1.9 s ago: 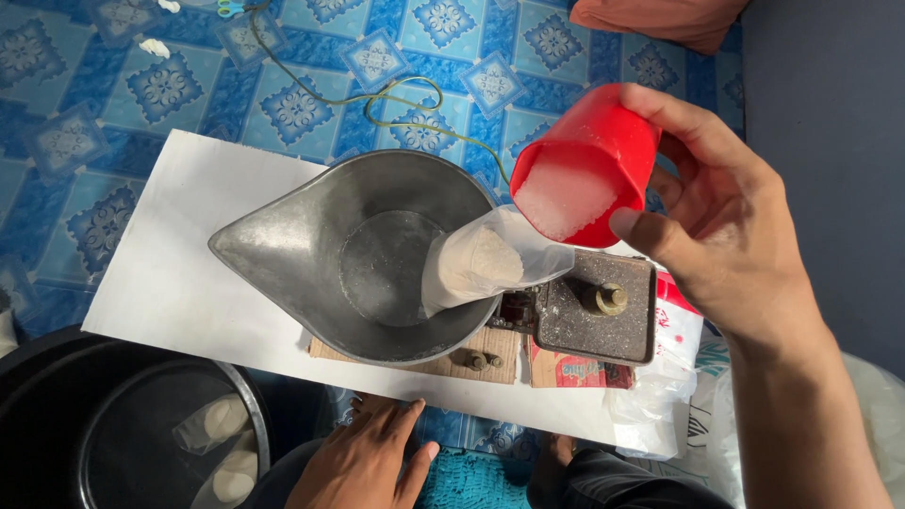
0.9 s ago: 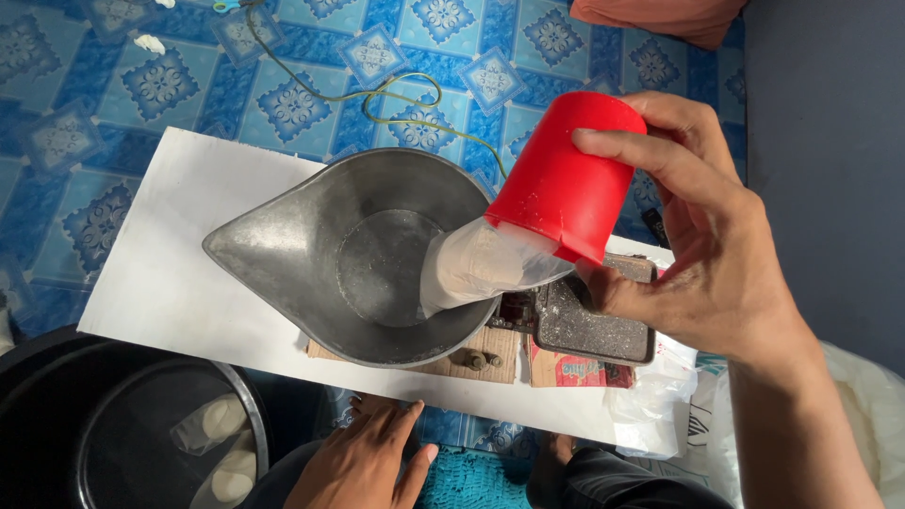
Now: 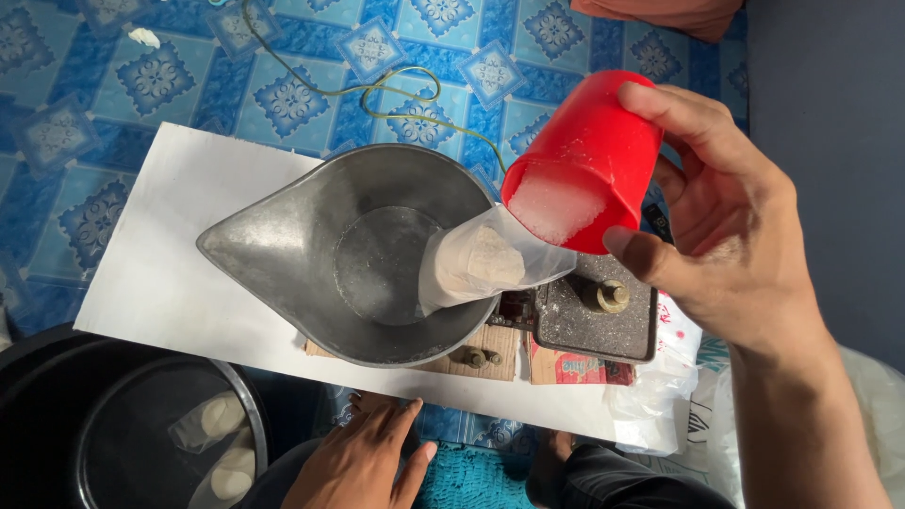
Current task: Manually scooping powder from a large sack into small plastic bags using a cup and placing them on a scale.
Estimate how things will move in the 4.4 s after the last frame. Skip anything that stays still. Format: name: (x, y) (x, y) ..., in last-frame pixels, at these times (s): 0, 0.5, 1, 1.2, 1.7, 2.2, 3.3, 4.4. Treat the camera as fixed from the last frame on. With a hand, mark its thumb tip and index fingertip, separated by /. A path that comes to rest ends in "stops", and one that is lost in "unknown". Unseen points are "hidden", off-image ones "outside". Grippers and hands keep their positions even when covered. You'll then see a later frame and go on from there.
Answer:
red plastic cup: (584, 163) (569, 174) (567, 168) (574, 165) (579, 168) (582, 167) (583, 165) (569, 169)
right hand: (609, 232)/(634, 97) (575, 272)/(597, 133) (572, 269)/(596, 130) (599, 237)/(620, 105) (609, 238)/(628, 101) (614, 233)/(631, 101) (611, 231)/(628, 101) (573, 257)/(594, 134)

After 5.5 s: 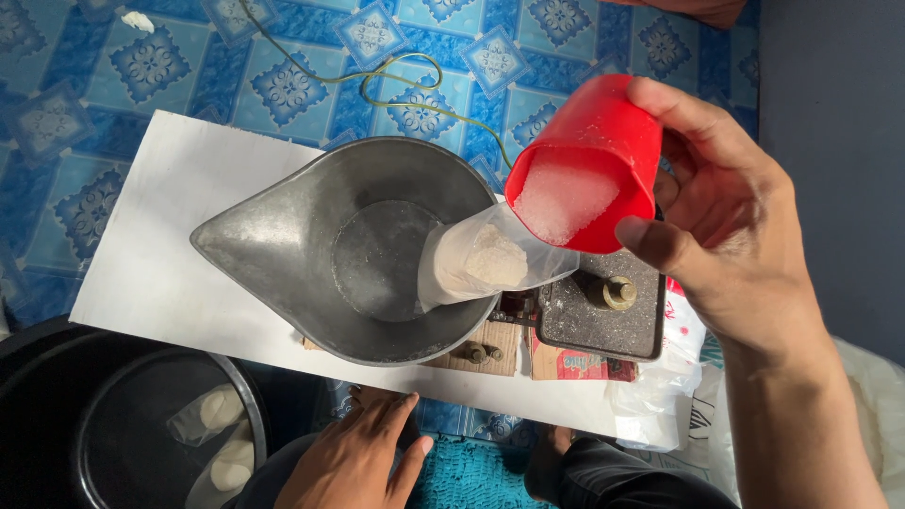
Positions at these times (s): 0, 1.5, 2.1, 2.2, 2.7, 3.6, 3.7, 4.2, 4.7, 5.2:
right hand: (626, 226)/(638, 95) (610, 228)/(630, 97) (619, 219)/(633, 103) (615, 219)/(635, 105) (613, 223)/(631, 103) (582, 263)/(611, 126) (584, 268)/(606, 130) (576, 271)/(603, 135) (616, 226)/(633, 102) (617, 228)/(632, 106)

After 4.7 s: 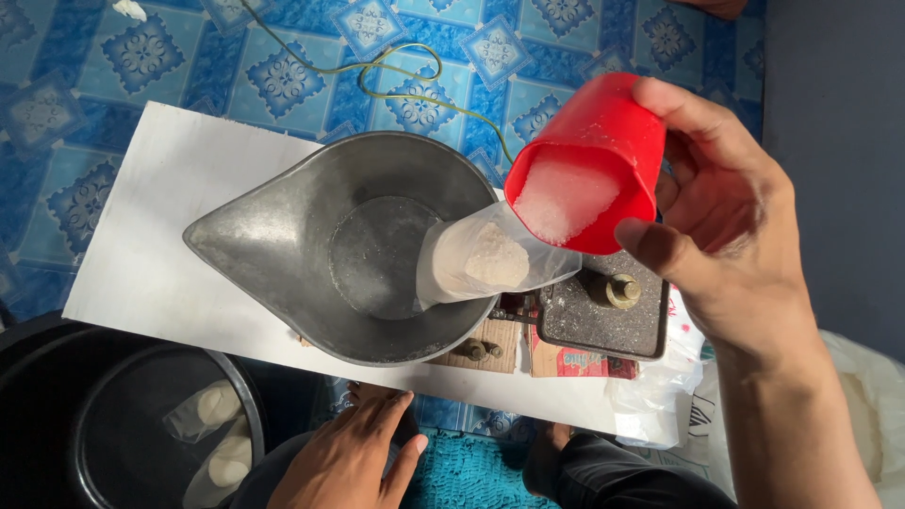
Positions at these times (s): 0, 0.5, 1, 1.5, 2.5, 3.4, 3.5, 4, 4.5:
right hand: (623, 226)/(642, 96) (624, 228)/(641, 99) (622, 227)/(639, 100) (621, 230)/(640, 101) (622, 238)/(641, 105) (605, 252)/(629, 118) (595, 268)/(624, 128) (584, 266)/(616, 128) (641, 220)/(647, 94)

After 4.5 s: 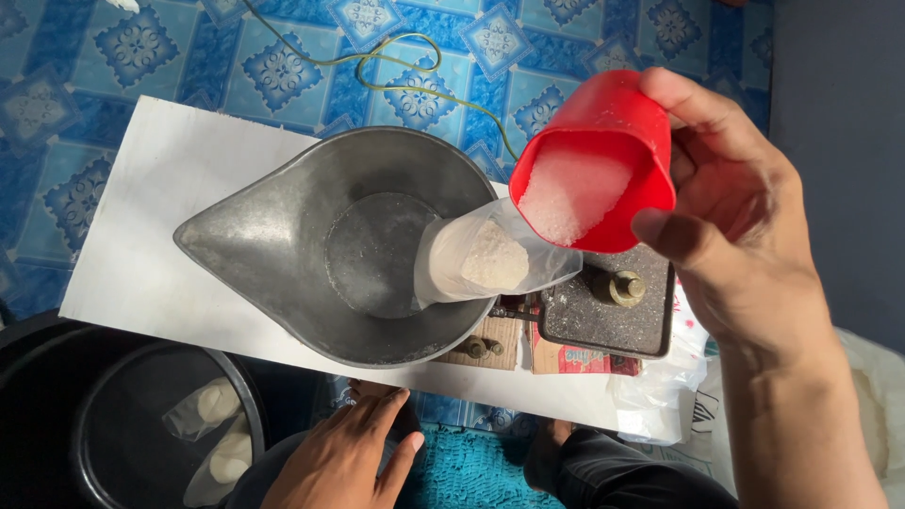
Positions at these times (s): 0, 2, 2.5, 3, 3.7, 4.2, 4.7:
red plastic cup: (594, 163) (800, 447) stops
small clear bag of powder: (484, 257) (484, 257) (484, 257) (484, 257) (524, 243) (497, 259) (439, 275)
right hand: (645, 221)/(652, 86) (847, 460)/(850, 447) (854, 438)/(847, 454) (886, 397)/(878, 381) (548, 243)/(565, 208) (574, 216)/(563, 214) (539, 222)/(569, 262)

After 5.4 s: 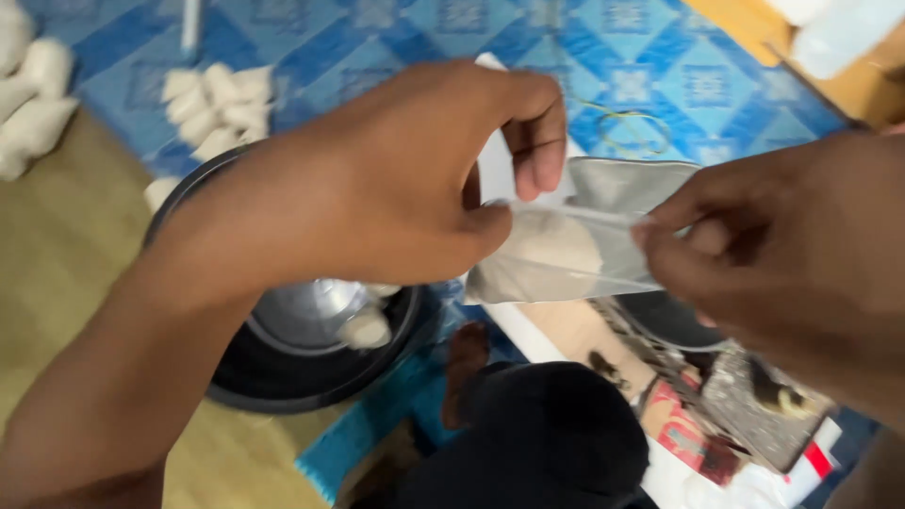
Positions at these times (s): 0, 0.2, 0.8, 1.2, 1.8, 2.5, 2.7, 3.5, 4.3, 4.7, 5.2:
small clear bag of powder: (549, 254) (379, 292) (312, 347) (331, 351) (325, 349) (334, 354) stops
empty clear plastic bag: hidden hidden hidden hidden hidden hidden hidden hidden (717, 504) (738, 506) outside
left hand: (491, 204)/(530, 199) (303, 277)/(325, 264) (271, 330)/(275, 329) (293, 347)/(298, 346) (305, 348)/(301, 330) (330, 333)/(335, 312) (445, 367)/(455, 346) outside (683, 505)/(688, 486) outside/(690, 492) outside/(714, 501)
right hand: (652, 230)/(644, 253) (447, 276)/(475, 307) (333, 365)/(343, 357) (349, 367)/(361, 354) (332, 370)/(362, 365) (490, 379)/(500, 352) (652, 442)/(658, 420) outside (734, 500)/outside (746, 507)/outside outside

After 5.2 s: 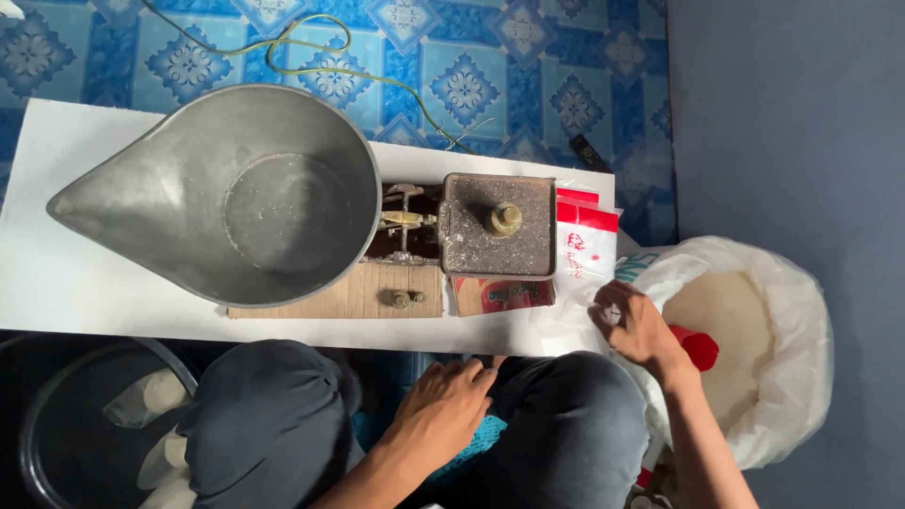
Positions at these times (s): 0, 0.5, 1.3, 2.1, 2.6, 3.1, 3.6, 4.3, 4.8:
red plastic cup: (693, 349) (693, 349) (693, 349) (693, 349) (693, 349) (693, 349) (695, 351) (741, 318) (712, 347)
empty clear plastic bag: (583, 314) (625, 305) (488, 292) (415, 278) (710, 327) (793, 320) (814, 328) (822, 339) (789, 324)
left hand: (484, 399)/(498, 359) (499, 396)/(511, 371) (414, 381)/(414, 361) (445, 349)/(424, 301) (693, 308)/(710, 329) (759, 320)/(785, 312) (783, 322)/(818, 318) (792, 341)/(817, 328) (771, 319)/(796, 304)
right hand: (591, 310)/(592, 314) (668, 287)/(661, 280) (631, 168)/(609, 194) (499, 307)/(504, 277) (743, 336)/(747, 332) (755, 346)/(749, 342) (705, 353)/(716, 331) (716, 324)/(742, 309) (709, 349)/(711, 328)

